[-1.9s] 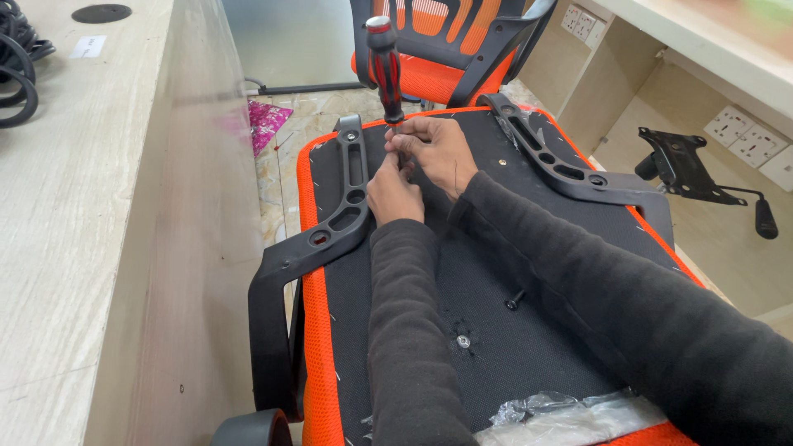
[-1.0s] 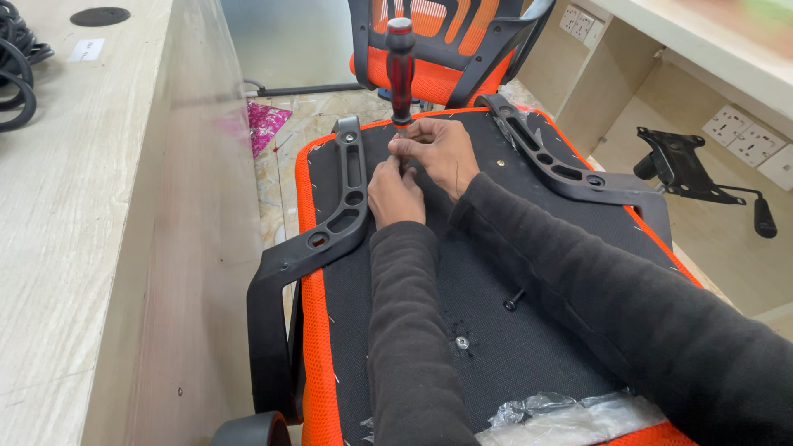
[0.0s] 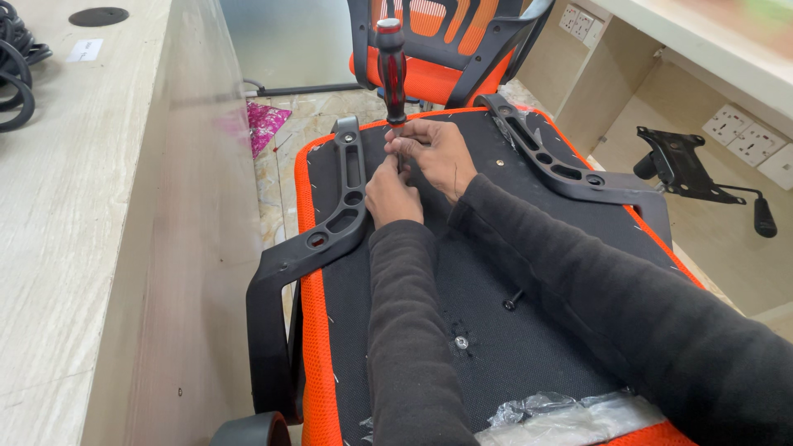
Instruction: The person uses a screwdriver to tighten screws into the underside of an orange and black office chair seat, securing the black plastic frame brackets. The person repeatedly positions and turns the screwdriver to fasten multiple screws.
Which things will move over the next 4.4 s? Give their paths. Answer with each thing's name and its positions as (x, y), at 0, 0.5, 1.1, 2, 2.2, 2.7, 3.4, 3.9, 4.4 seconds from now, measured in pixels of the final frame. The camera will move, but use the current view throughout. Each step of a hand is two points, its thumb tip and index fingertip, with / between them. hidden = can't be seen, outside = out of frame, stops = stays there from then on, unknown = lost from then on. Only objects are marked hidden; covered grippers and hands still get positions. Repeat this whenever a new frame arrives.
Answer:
red and black screwdriver: (394, 88) (400, 92) (410, 93) (407, 92) (406, 94) (412, 94) (403, 93) stops
right hand: (395, 141)/(390, 138) (397, 143)/(395, 138) (395, 147)/(405, 142) (399, 145)/(397, 142) (396, 147)/(402, 144) (401, 145)/(398, 141) (394, 126)/(392, 112) (388, 125)/(387, 116) (386, 127)/(386, 113)

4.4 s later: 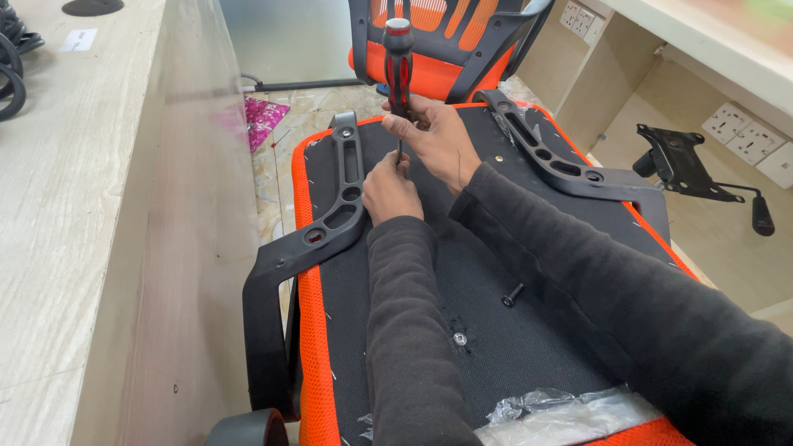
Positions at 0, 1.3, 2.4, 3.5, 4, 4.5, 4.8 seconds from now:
red and black screwdriver: (399, 89) (464, 115) (540, 195) (501, 235) (502, 257) (500, 267) (495, 264)
left hand: (401, 164)/(401, 156) (402, 189)/(402, 176) (489, 276)/(488, 274) (444, 303)/(447, 315) (461, 323)/(449, 312) (482, 326)/(469, 326) (484, 326)/(467, 331)
right hand: (386, 122)/(385, 107) (467, 107)/(457, 132) (542, 192)/(526, 199) (492, 272)/(481, 256) (494, 301)/(483, 280) (525, 288)/(480, 281) (526, 295)/(480, 269)

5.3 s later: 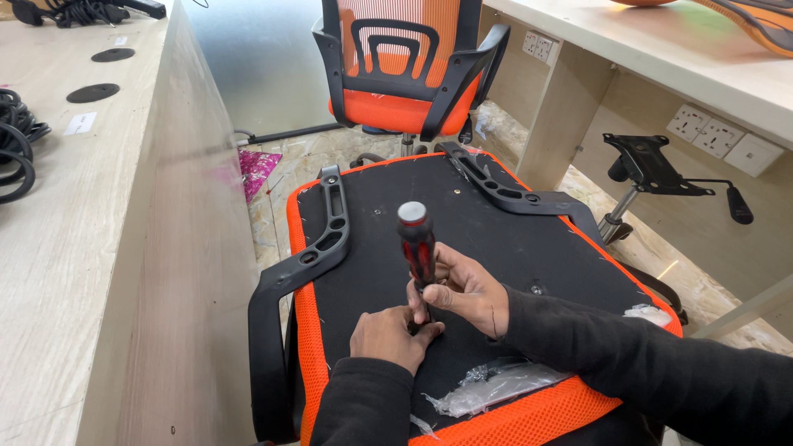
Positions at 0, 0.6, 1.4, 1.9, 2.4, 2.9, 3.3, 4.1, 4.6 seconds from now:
left hand: (440, 327)/(418, 336) (444, 328)/(425, 328) (439, 328)/(428, 327) (443, 327)/(431, 326) (444, 327)/(432, 326) (445, 334)/(425, 332) (439, 320)/(437, 315) (437, 318)/(431, 314) (440, 319)/(428, 318)
right hand: (433, 292)/(412, 274) (436, 268)/(410, 283) (429, 295)/(407, 268) (432, 281)/(406, 274) (434, 283)/(409, 270) (432, 291)/(407, 269) (437, 278)/(408, 286) (429, 286)/(409, 267) (430, 286)/(404, 276)

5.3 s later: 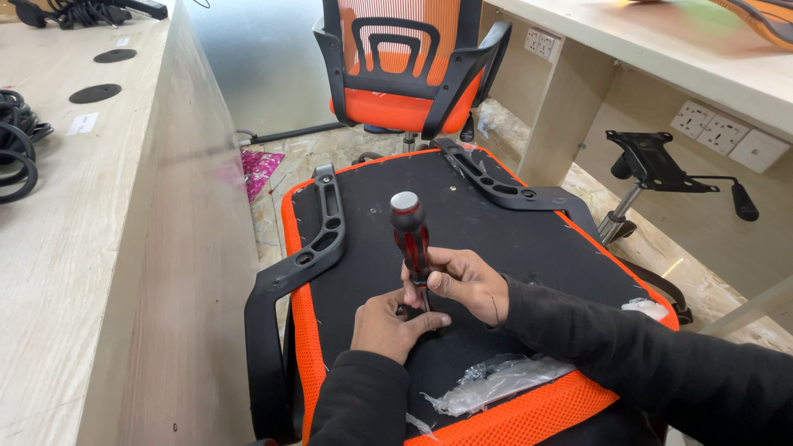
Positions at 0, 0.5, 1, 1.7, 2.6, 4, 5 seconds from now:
right hand: (431, 281)/(399, 277) (432, 288)/(408, 265) (433, 277)/(403, 274) (434, 275)/(404, 272) (430, 270)/(402, 267) (436, 261)/(410, 265) (431, 288)/(406, 258)

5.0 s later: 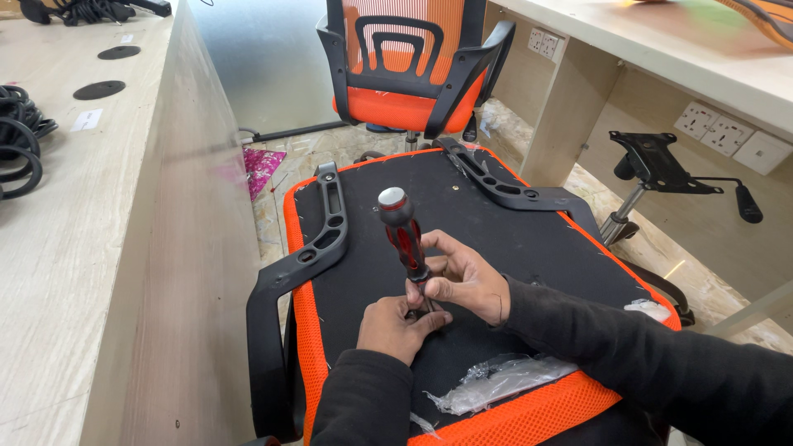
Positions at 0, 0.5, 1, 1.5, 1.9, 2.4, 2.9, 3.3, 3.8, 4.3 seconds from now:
red and black screwdriver: (410, 251) (413, 250) (417, 245) (410, 250) (411, 254) (424, 251) (414, 246) (412, 247) (418, 242) (422, 241)
right hand: (435, 288)/(410, 257) (431, 275)/(406, 267) (432, 274)/(413, 255) (430, 277)/(402, 273) (435, 294)/(407, 262) (425, 289)/(411, 263) (433, 273)/(404, 262) (420, 301)/(411, 279) (427, 288)/(415, 284) (430, 293)/(423, 286)

